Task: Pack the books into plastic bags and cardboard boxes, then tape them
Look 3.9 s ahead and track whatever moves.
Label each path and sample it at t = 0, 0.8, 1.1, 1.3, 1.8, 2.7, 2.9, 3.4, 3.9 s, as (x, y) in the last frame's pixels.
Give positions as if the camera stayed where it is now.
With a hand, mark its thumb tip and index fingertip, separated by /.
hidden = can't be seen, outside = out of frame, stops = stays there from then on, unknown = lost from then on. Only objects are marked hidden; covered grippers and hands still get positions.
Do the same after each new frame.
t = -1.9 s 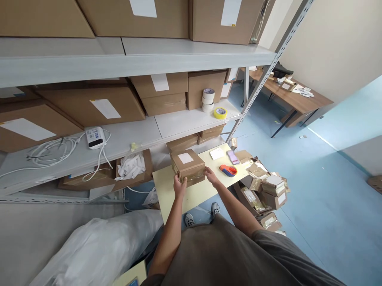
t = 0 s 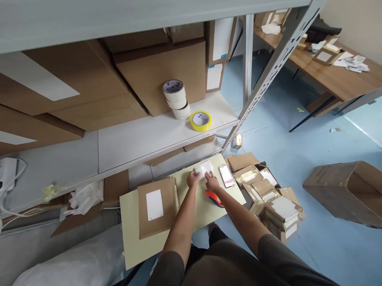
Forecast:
white shipping label: (204, 169) (208, 175) (211, 178) (221, 171) (208, 183) (128, 214) (132, 219) (149, 230) (165, 220)
left hand: (199, 173)/(197, 172) (203, 178)/(201, 175) (207, 178)/(204, 176) (206, 175)/(204, 174) (201, 178)/(203, 177) (131, 232)/(139, 218) (133, 233)/(140, 218) (149, 233)/(150, 222) (158, 231)/(166, 221)
right hand: (208, 185)/(203, 174) (214, 173)/(215, 174) (221, 174)/(222, 174) (228, 171)/(228, 172) (216, 180)/(216, 178) (150, 229)/(155, 225) (148, 233)/(154, 228) (148, 239)/(155, 233) (165, 228)/(170, 224)

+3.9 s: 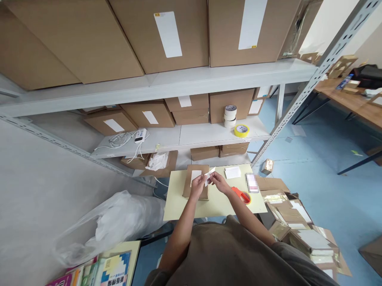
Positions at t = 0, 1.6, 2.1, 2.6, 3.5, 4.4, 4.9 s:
small taped cardboard box: (196, 182) (196, 182) (196, 182) (196, 182) (196, 182) (189, 178) (184, 179)
white shipping label: (208, 176) (137, 184) (154, 175) (192, 184) (201, 183) (184, 181) hidden
left hand: (206, 176)/(208, 178) (134, 189)/(140, 190) (155, 181)/(158, 182) (189, 184)/(188, 184) (200, 184)/(199, 180) (182, 183)/(181, 178) (179, 191)/(174, 180)
right hand: (209, 177)/(210, 179) (155, 168)/(160, 168) (163, 174)/(164, 181) (193, 184)/(196, 186) (203, 190)/(205, 183) (189, 189)/(192, 182) (185, 190)/(190, 183)

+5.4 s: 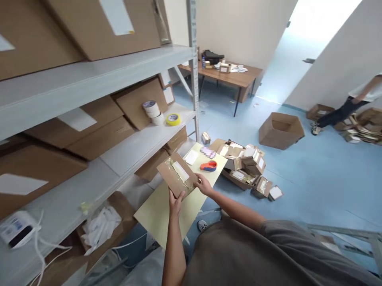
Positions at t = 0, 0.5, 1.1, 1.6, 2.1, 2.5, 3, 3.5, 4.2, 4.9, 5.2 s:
small taped cardboard box: (177, 176) (233, 152) (283, 170) (271, 180) (271, 180) (271, 180) (271, 180) (271, 180) hidden hidden hidden
orange and blue tape dispenser: (208, 166) (208, 166) (208, 166) (208, 166) (208, 166) (208, 166) (208, 166) (211, 166) (197, 162) (179, 173) (174, 179)
right hand: (195, 184)/(193, 174) (250, 163)/(251, 157) (303, 177)/(305, 174) (301, 173)/(305, 172) (276, 147)/(276, 141) (234, 148)/(232, 142) (213, 160)/(209, 154) (211, 174)/(209, 169) (203, 166)/(201, 163) (188, 176)/(183, 173) (183, 180)/(175, 175)

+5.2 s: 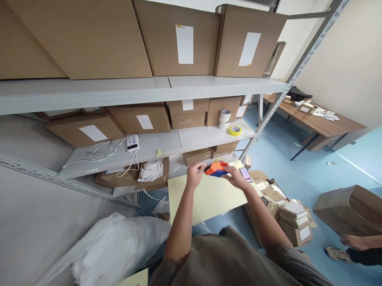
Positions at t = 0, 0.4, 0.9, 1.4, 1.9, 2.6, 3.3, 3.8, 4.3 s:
orange and blue tape dispenser: (217, 169) (218, 161) (214, 140) (208, 134) stops
left hand: (206, 164)/(207, 166) (201, 156)/(203, 157) (203, 152)/(182, 146) (202, 157)/(191, 151) (193, 171)/(187, 168) (147, 276)/(136, 277) outside outside outside
right hand: (222, 175)/(218, 168) (224, 165)/(218, 158) (218, 145)/(214, 139) (212, 138)/(208, 132) (204, 146)/(199, 140) (169, 225)/(160, 221) outside outside outside

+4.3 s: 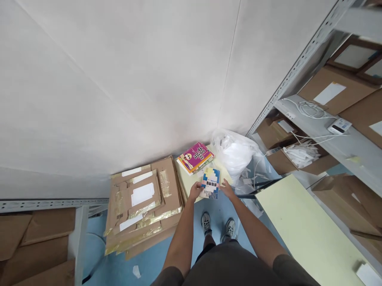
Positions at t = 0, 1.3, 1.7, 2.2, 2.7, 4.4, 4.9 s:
blue, yellow and white book: (209, 184) (350, 232) (374, 242) outside outside (315, 220) (306, 214)
left hand: (206, 186)/(201, 187) (337, 232)/(326, 214) (353, 230)/(349, 216) (374, 239)/(379, 223) (375, 231)/(375, 212) (311, 217)/(306, 206) (304, 218)/(299, 208)
right hand: (217, 185)/(219, 178) outside/(380, 249) outside outside outside (339, 235)/(331, 233) (327, 229)/(318, 227)

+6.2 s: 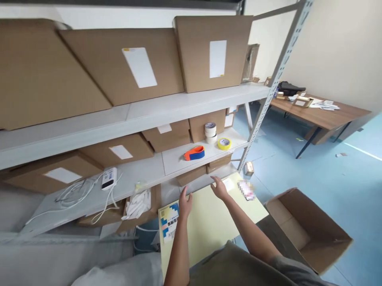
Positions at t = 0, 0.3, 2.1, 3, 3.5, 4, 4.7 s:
orange and blue tape dispenser: (194, 153) (194, 153) hidden (244, 210) (244, 210) (244, 210) hidden
left hand: (192, 193)/(188, 185) (195, 187)/(190, 180) (210, 217)/(208, 209) outside outside outside outside
right hand: (212, 185)/(209, 177) (203, 160)/(200, 151) unknown

